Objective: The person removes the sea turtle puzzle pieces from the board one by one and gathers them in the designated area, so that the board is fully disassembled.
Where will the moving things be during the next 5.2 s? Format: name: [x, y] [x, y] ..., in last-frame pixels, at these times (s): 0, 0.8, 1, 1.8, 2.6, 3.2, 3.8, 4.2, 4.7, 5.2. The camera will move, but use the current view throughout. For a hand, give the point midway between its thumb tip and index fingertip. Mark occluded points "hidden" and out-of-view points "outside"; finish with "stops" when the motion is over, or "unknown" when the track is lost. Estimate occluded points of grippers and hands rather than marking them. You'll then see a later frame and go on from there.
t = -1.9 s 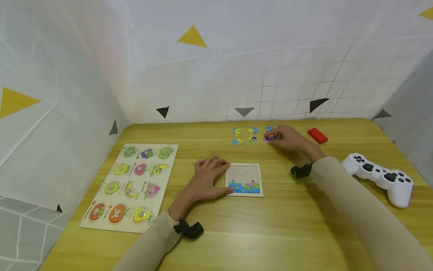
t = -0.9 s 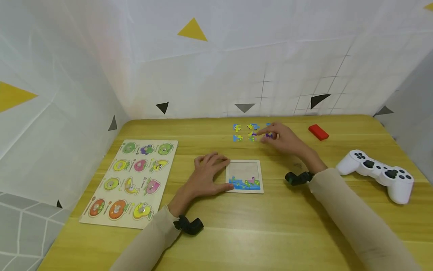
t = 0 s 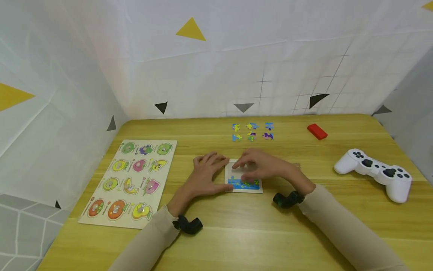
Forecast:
blue corner jigsaw piece: [233, 183] [233, 183] [233, 183] [233, 183] [233, 183] [233, 183] [233, 183] [236, 175] [239, 161] [239, 154]
right hand: [242, 175] [240, 183] [240, 183] [240, 183] [240, 184] [237, 186] [236, 187] [240, 178] [244, 163] [243, 155]

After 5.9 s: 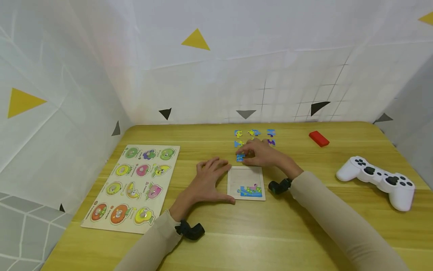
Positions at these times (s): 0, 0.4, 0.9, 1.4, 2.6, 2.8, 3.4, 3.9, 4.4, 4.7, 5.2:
blue and green edge jigsaw piece: [246, 192] [246, 192] [246, 192] [246, 192] [246, 192] [246, 191] [245, 191] [245, 191] [248, 183] [252, 171] [252, 161]
right hand: [244, 159] [243, 158] [245, 157] [251, 163] [249, 193] [250, 193] [249, 194] [248, 194] [251, 185] [256, 172] [257, 162]

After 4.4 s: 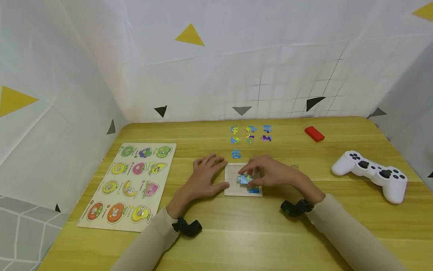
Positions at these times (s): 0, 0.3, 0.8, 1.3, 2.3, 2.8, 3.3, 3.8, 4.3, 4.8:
blue and green edge jigsaw piece: [244, 180] [248, 168] [249, 158] [248, 155] stops
right hand: [248, 182] [252, 169] [253, 159] [252, 156] [254, 154] [254, 161] [254, 170] [255, 183] [255, 190] [257, 192]

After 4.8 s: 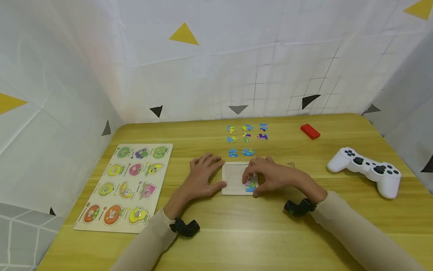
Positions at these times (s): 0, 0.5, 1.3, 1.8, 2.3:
blue, green and pink corner jigsaw piece: [250, 186] [250, 185] [251, 179] [262, 163] [264, 156]
right hand: [254, 191] [254, 190] [254, 183] [264, 164] [267, 157]

